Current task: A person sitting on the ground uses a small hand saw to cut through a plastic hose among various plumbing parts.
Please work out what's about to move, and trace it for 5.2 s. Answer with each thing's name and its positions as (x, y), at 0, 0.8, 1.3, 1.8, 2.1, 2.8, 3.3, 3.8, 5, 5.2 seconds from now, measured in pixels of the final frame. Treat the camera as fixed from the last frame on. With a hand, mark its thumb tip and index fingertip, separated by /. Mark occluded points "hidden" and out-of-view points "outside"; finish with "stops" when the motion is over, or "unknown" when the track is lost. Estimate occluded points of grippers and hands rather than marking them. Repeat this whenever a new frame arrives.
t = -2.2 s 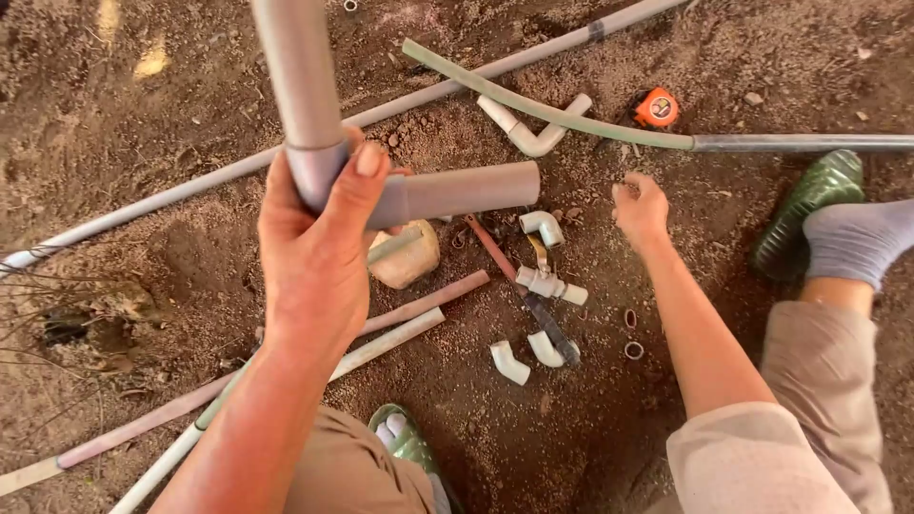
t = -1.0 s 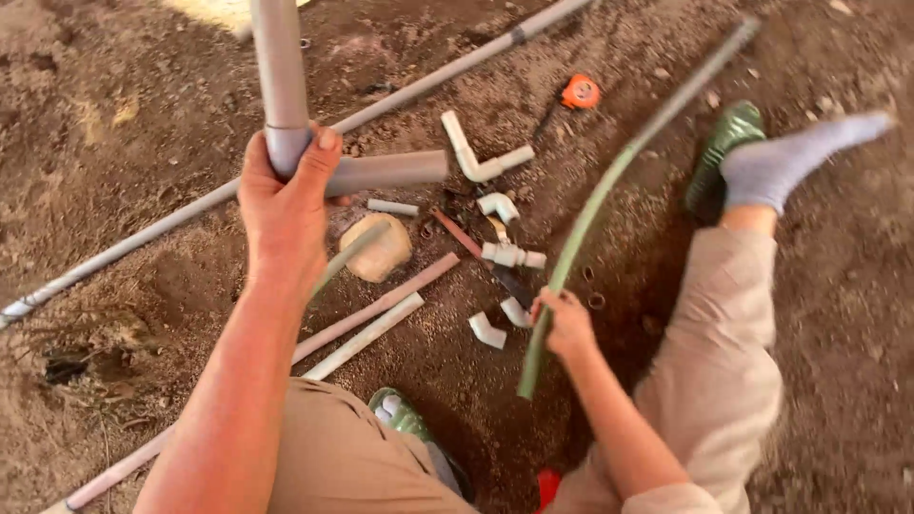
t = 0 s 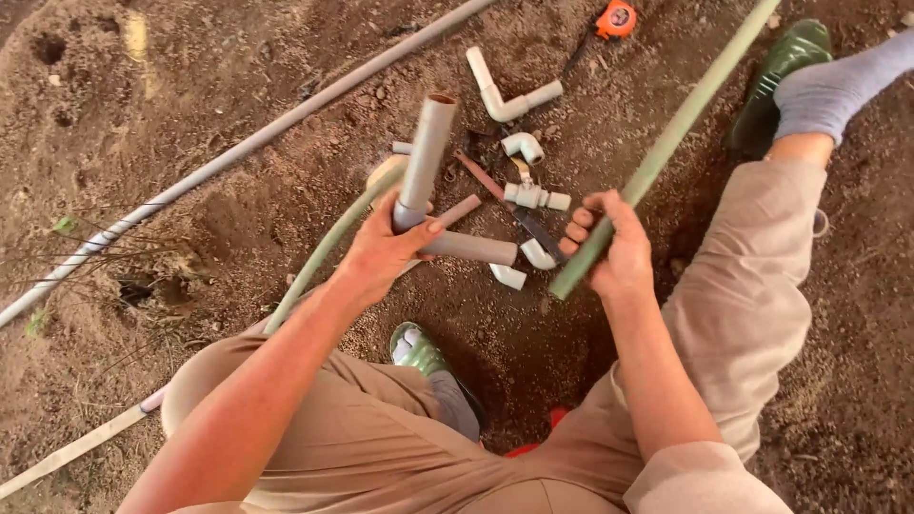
gray L-shaped PVC pipe with elbow: (410, 217) (420, 206) (424, 208) (432, 242) (444, 267) (479, 272) (483, 275) (484, 280) (481, 279) (468, 256)
green hose joined to a gray pipe: (685, 117) (691, 118) (686, 122) (687, 122) (689, 122) (660, 123) (648, 114) (642, 121) (665, 119) (665, 107)
left hand: (444, 221)/(430, 204) (452, 207)/(435, 202) (458, 210)/(443, 202) (471, 263)/(463, 236) (467, 305)/(470, 264) (496, 314)/(493, 285) (494, 313)/(488, 284) (493, 311)/(494, 278) (471, 310)/(496, 278) (477, 288)/(487, 249)
right hand: (610, 188)/(594, 202) (617, 182)/(587, 207) (605, 189)/(571, 208) (602, 192)/(570, 208) (598, 194)/(568, 212) (557, 202)/(520, 222) (583, 193)/(561, 208) (567, 199)/(555, 205) (597, 187)/(589, 188) (596, 173)/(591, 174)

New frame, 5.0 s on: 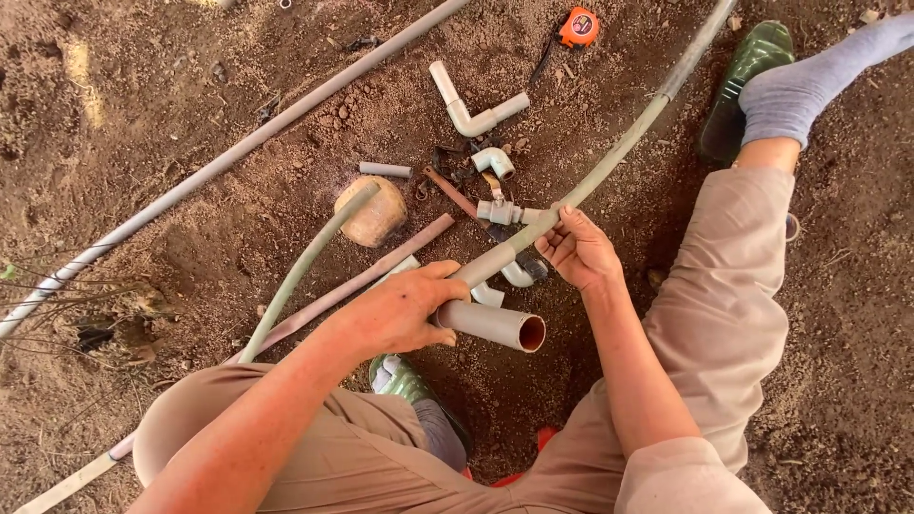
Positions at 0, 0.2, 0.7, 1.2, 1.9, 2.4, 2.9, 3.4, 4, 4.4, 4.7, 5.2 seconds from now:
gray L-shaped PVC pipe with elbow: (457, 310) (442, 289) (217, 156) outside (62, 40) outside outside outside outside outside outside outside
green hose joined to a gray pipe: (628, 140) (627, 129) (572, 121) (421, 116) (435, 109) (359, 168) (488, 170) (509, 150) (506, 103) (509, 104) (513, 104) (527, 82)
left hand: (448, 343)/(472, 307) (452, 323)/(461, 280) (428, 140)/(430, 132) (229, 75)/(251, 87) (227, 28)/(236, 29) (56, 83)/(140, 100) (15, 141)/(75, 149) (74, 151)/(121, 159) (101, 137)/(137, 147) (91, 145)/(127, 155) (88, 129)/(124, 142) (83, 105)/(126, 119)
right hand: (568, 207)/(559, 207) (566, 194)/(560, 194) (487, 135)/(487, 150) (506, 208)/(499, 218) (594, 252)/(598, 247) (628, 120)/(620, 46) (652, 151)/(654, 107) (651, 115)/(649, 95) (691, 39)/(678, 34) (671, 45)/(668, 33) (633, 78)/(634, 67) (667, 63)/(679, 46)

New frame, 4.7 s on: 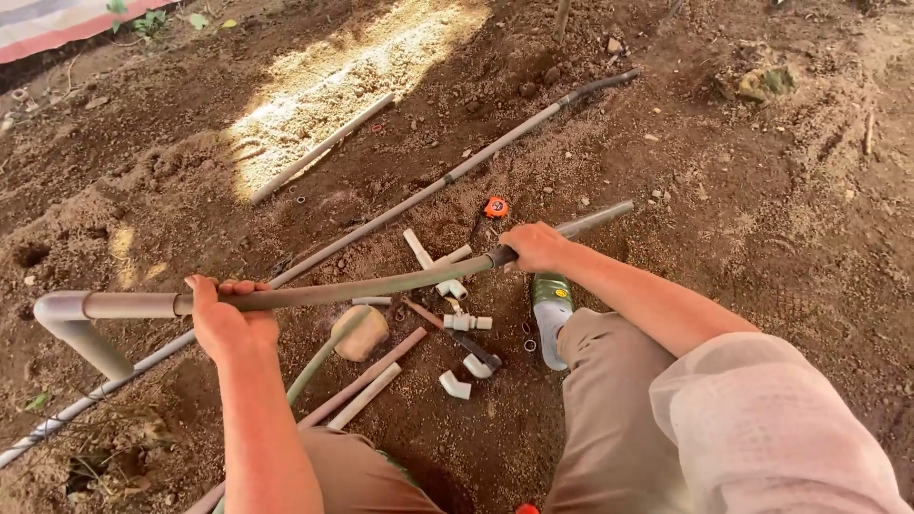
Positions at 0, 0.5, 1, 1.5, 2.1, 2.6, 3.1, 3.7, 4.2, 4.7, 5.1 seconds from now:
gray L-shaped PVC pipe with elbow: (57, 310) (21, 350) (33, 390) (88, 274) (185, 181) (183, 154) (191, 196) (196, 201) (205, 208) (227, 254) (217, 260)
green hose joined to a gray pipe: (443, 273) (450, 260) (462, 239) (445, 260) (452, 276) (451, 274) (461, 264) (466, 258) (482, 254) (488, 258) (486, 261)
left hand: (186, 282)/(207, 290) (194, 269)/(217, 276) (211, 272)/(241, 268) (207, 283)/(221, 283) (276, 248)/(283, 241) (266, 236)/(288, 229) (130, 288)/(176, 272) (150, 278)/(206, 263) (186, 258)/(225, 235) (226, 302)/(246, 277) (261, 279)/(242, 293)
right hand: (510, 263)/(509, 257) (523, 254)/(527, 247) (554, 196)/(571, 206) (513, 251)/(511, 251) (503, 296)/(500, 278) (498, 287)/(503, 292) (516, 260)/(510, 253) (527, 251)/(519, 245) (539, 249)/(525, 238) (542, 240)/(536, 238) (534, 238)/(531, 237)

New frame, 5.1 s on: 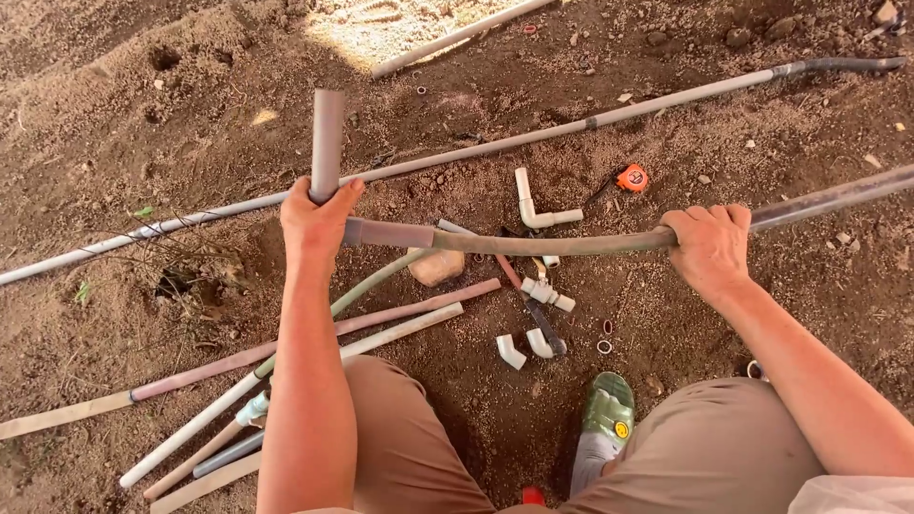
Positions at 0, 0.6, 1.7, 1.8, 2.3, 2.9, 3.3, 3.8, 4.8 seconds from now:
gray L-shaped PVC pipe with elbow: (326, 197) (319, 182) (323, 159) (322, 162) (231, 209) (346, 271) stops
green hose joined to a gray pipe: (603, 244) (596, 234) (583, 242) (579, 241) (581, 224) (572, 197) (538, 245) (520, 255) (511, 251)
left hand: (360, 184)/(338, 192) (335, 153)/(312, 159) (310, 147)/(324, 167) (291, 150)/(311, 169) (212, 181)/(239, 199) (251, 160)/(298, 161) (312, 165)/(330, 173) (285, 175)/(320, 196) (207, 184)/(261, 208)
right hand: (667, 230)/(664, 227) (666, 224)/(658, 216) (645, 253)/(643, 250) (639, 251)/(635, 246) (656, 241)/(652, 241) (642, 242)/(643, 244) (592, 278)/(597, 276) (557, 275)/(568, 275) (547, 273)/(558, 269)

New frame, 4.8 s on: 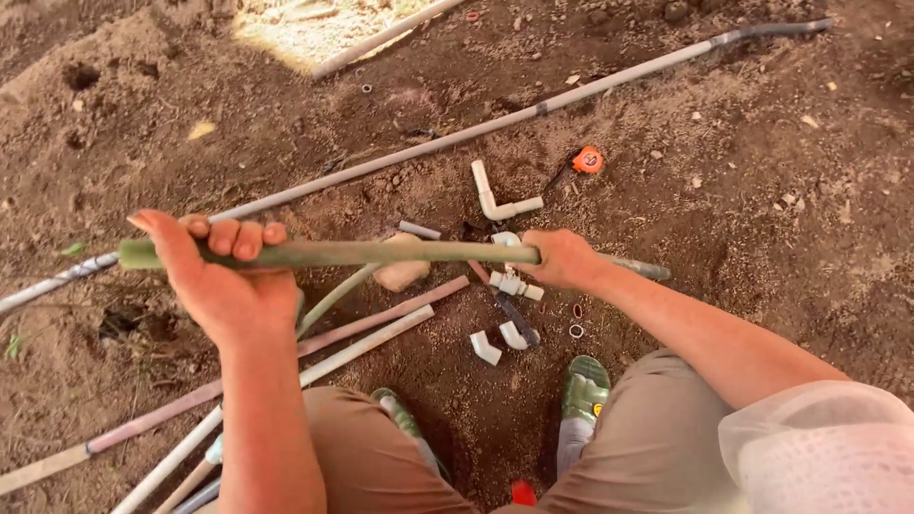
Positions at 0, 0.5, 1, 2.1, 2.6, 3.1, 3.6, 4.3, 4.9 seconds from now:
green hose joined to a gray pipe: (478, 251) (483, 277) (472, 263) (469, 267) (474, 255) (444, 284) (439, 262) (482, 267) (491, 206)
left hand: (129, 224)/(197, 242) (315, 327)/(328, 353) (253, 224)/(300, 238) (190, 227)/(249, 257) (161, 229)/(220, 245) (194, 271)/(249, 290) (186, 222)/(238, 252) (215, 241)/(260, 276) (232, 193)/(257, 195)
right hand: (519, 265)/(530, 260) (524, 282)/(522, 283) (502, 279)/(505, 272) (499, 284)/(511, 279) (518, 269)/(522, 264) (461, 294)/(460, 284) (451, 280)/(462, 265) (504, 286)/(508, 283) (564, 217)/(555, 216)

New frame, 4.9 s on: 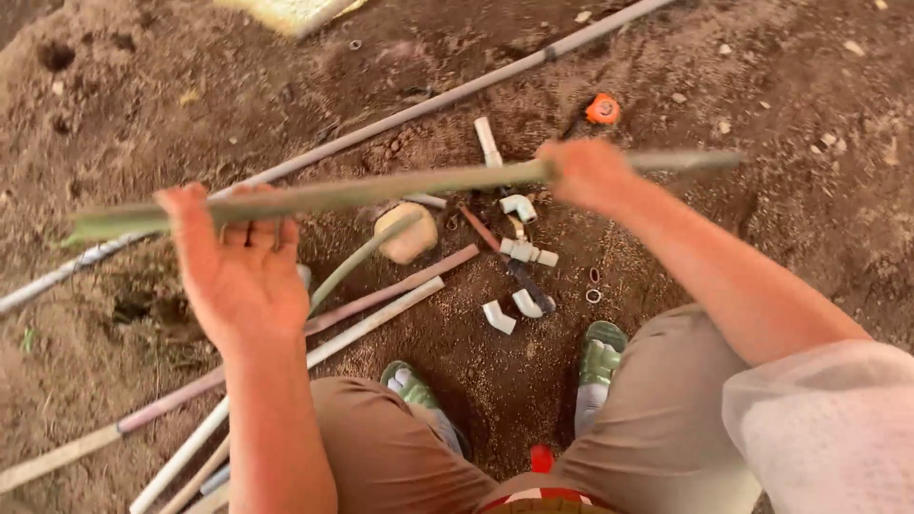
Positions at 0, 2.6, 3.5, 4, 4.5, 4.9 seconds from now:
green hose joined to a gray pipe: (486, 177) (590, 163) stops
green hose joined to a white pipe: (320, 296) (277, 363) (255, 340) (256, 354) (266, 362) (272, 358)
left hand: (173, 198)/(213, 193) (277, 400)/(265, 388) (218, 355)/(222, 339) (411, 304)/(405, 290) (409, 291)/(402, 282) (408, 271)/(404, 265)

